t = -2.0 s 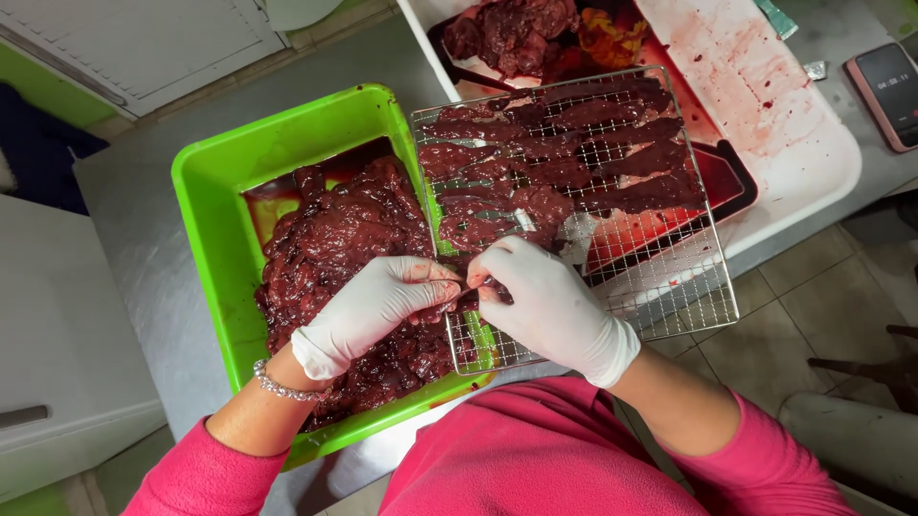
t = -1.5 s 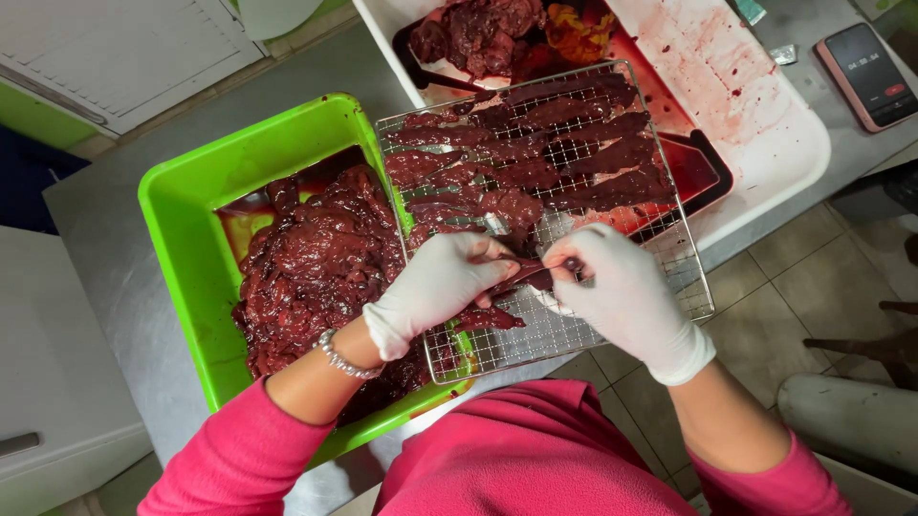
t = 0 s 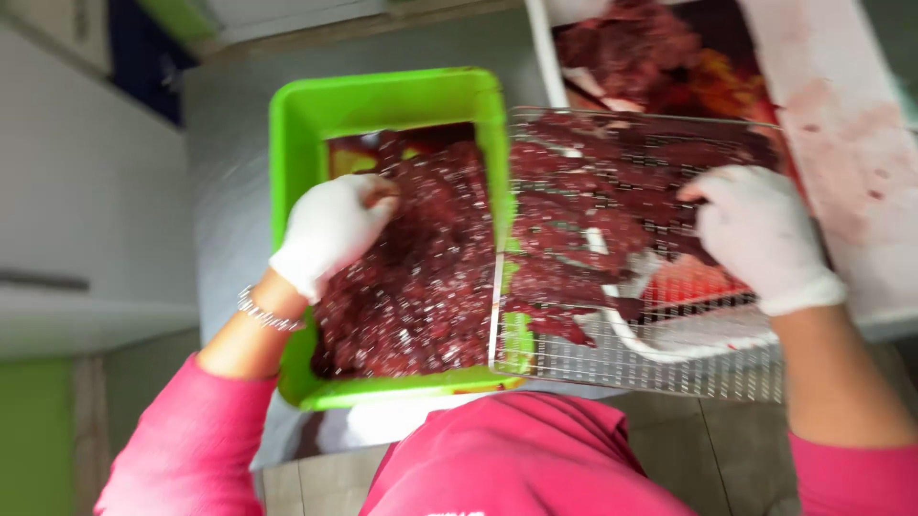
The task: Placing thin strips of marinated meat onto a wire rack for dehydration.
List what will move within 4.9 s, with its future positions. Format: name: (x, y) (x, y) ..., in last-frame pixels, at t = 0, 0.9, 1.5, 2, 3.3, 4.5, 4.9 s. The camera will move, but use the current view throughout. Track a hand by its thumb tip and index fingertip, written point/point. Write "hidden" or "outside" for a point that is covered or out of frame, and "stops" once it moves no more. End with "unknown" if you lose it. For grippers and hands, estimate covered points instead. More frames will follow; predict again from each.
short dark meat strip: hidden hidden (445, 253) (457, 266) (677, 259) hidden hidden
left hand: (391, 203)/(394, 192) (423, 252)/(431, 244) (441, 259)/(450, 250) (452, 231)/(486, 263) (658, 256)/(631, 249) (428, 250)/(437, 246) (426, 242)/(422, 233)
right hand: (712, 205)/(693, 200) (633, 279)/(603, 262) (607, 313)/(584, 292) (473, 271)/(475, 215) (704, 268)/(706, 263) (657, 271)/(668, 245) (600, 273)/(612, 245)

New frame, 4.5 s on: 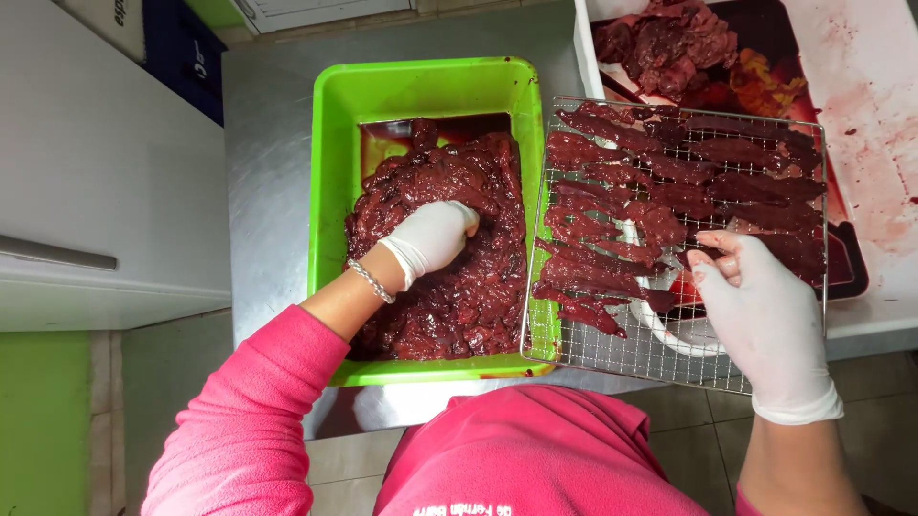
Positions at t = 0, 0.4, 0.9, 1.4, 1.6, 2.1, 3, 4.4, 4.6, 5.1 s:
wide pinkish meat strip: hidden (453, 227) (507, 232) (609, 217) (671, 244) (755, 276) (743, 282) (718, 286) stops
left hand: (459, 235)/(467, 231) (461, 225)/(457, 216) (508, 233)/(511, 212) (615, 212)/(618, 206) (683, 243)/(683, 242) (770, 278)/(756, 282) (760, 279)/(748, 278) (633, 239)/(608, 230) (556, 262)/(551, 244) (501, 275)/(496, 252)
right hand: (698, 262)/(710, 237) (640, 261)/(652, 234) (519, 236)/(519, 190) (619, 215)/(617, 204) (696, 237)/(695, 224) (790, 285)/(798, 263) (777, 286)/(778, 271) (802, 286)/(824, 271) (790, 272)/(810, 256) (778, 257)/(793, 233)

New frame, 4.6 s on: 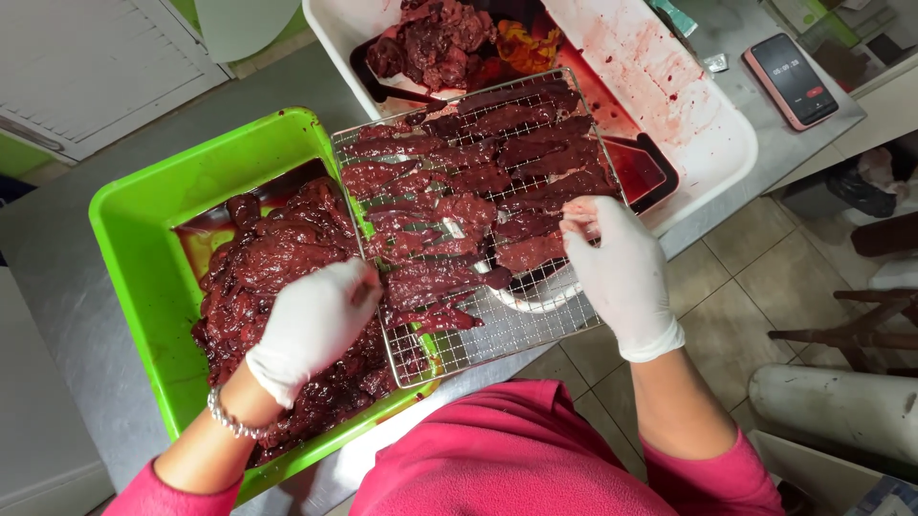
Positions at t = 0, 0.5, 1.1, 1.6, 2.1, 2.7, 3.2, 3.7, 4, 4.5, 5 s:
small dark red meat strip: hidden hidden hidden (339, 339) (349, 325) (365, 296) (411, 290) (585, 242) (613, 220) (620, 205) (620, 200)
left hand: (379, 299)/(369, 284) (339, 332)/(327, 312) (358, 380)/(373, 356) (340, 349)/(345, 333) (337, 324)/(355, 327) (334, 299)/(362, 293) (396, 277)/(412, 281) (571, 241)/(565, 226) (600, 225)/(594, 214) (615, 220)/(606, 218) (602, 207)/(591, 176)
right hand: (567, 226)/(577, 205) (547, 220)/(550, 194) (516, 238)/(513, 214) (500, 251)/(495, 227) (394, 322)/(377, 283) (406, 300)/(388, 277) (436, 284)/(415, 264) (600, 259)/(596, 234) (626, 228)/(624, 205) (628, 214)/(617, 181) (629, 211)/(633, 173)

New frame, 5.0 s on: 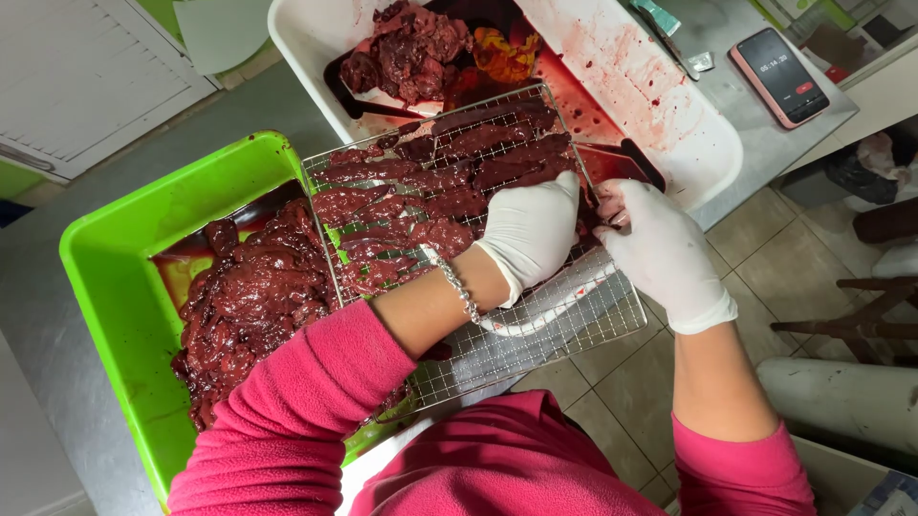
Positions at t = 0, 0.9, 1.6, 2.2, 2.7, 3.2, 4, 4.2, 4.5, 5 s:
short reddish meat strip: hidden hidden hidden hidden (294, 351) (249, 383) (293, 351) (287, 346) (281, 345) (413, 302)
left hand: (574, 228)/(561, 196) (320, 241)/(323, 223) (345, 357)/(346, 337) (327, 364)/(327, 338) (305, 352)/(301, 348) (250, 365)/(253, 374) (306, 354)/(317, 343) (298, 351)/(304, 344) (301, 351)/(302, 332) (419, 299)/(418, 295)
right hand: (601, 232)/(603, 191) (597, 224)/(596, 201) (526, 247)/(516, 243) (493, 286)/(478, 268) (435, 320)/(419, 308) (326, 370)/(306, 323) (329, 338)/(322, 319) (331, 340)/(315, 315) (319, 341)/(312, 323) (432, 304)/(439, 290)

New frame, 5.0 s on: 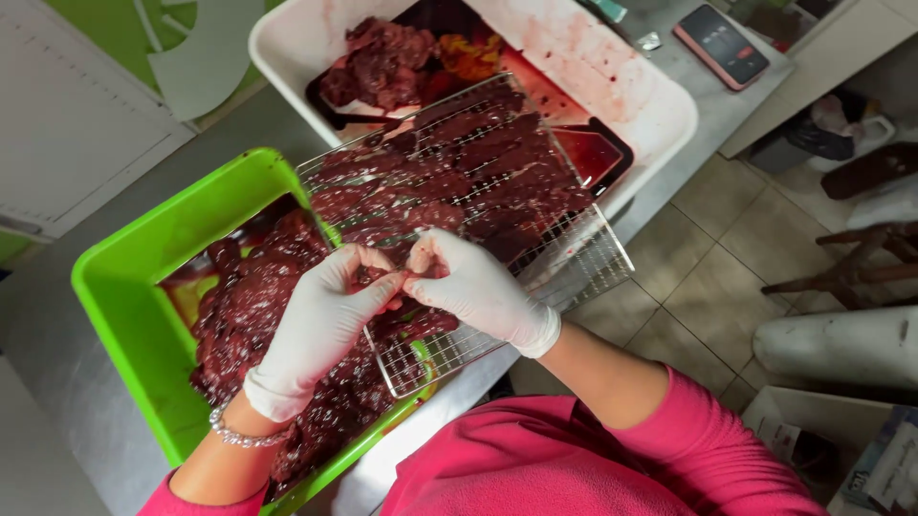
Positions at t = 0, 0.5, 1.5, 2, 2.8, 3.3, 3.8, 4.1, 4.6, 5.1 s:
short reddish meat strip: (390, 284) (499, 244) (550, 262) (573, 239) stops
narrow dark meat strip: hidden hidden hidden hidden hidden hidden (318, 367) (292, 374) (289, 336) (428, 258)
left hand: (397, 282)/(396, 280) (492, 259)/(489, 231) (544, 263)/(529, 254) (518, 213)/(511, 197) (322, 392)/(324, 370) (349, 376)/(357, 355) (320, 358)/(330, 354) (299, 355)/(315, 363) (304, 337)/(317, 312) (423, 265)/(426, 235)
right hand: (411, 288)/(416, 274) (503, 253)/(497, 247) (566, 262)/(572, 257) (585, 226)/(596, 206) (493, 241)/(483, 221) (433, 282)/(422, 260) (351, 358)/(339, 337) (314, 391)/(305, 348) (323, 324)/(319, 324) (444, 264)/(445, 253)

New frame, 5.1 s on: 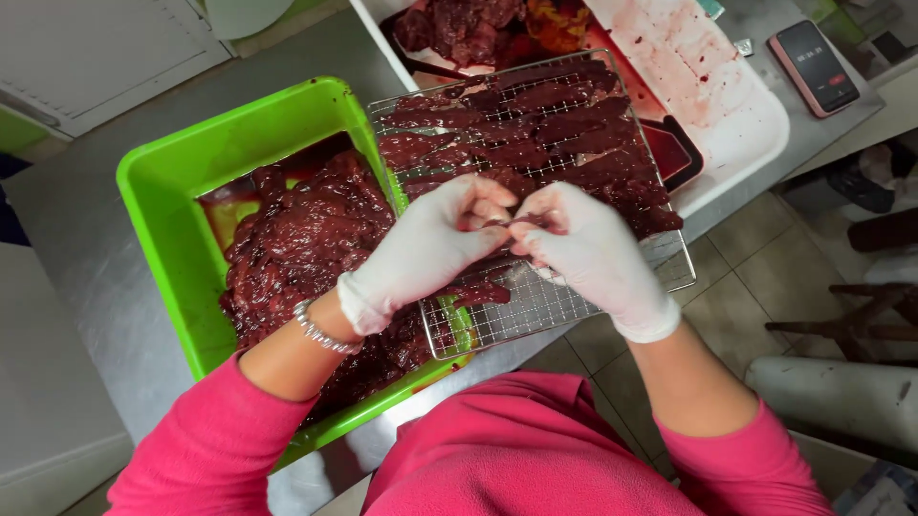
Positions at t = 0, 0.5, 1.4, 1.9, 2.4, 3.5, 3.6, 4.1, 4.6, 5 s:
narrow dark meat strip: (514, 225) (589, 248) (581, 265) stops
tapered red meat strip: hidden hidden hidden hidden (390, 295) (356, 286) (361, 285) (454, 294) (486, 327) (490, 330)
left hand: (502, 232)/(508, 202) (574, 265)/(575, 253) (468, 201)/(453, 197) (390, 337)/(395, 313) (382, 297)/(386, 291) (320, 305)/(328, 291) (315, 306)/(327, 292) (424, 302)/(434, 291) (442, 325)/(429, 320) (379, 340)/(383, 317)
right hand: (520, 235)/(521, 223) (606, 258)/(606, 237) (633, 232)/(650, 211) (587, 234)/(589, 219) (524, 261)/(518, 237) (383, 282)/(377, 269) (380, 279)/(371, 267) (472, 288)/(460, 276) (512, 315)/(532, 289) (536, 290)/(547, 274)

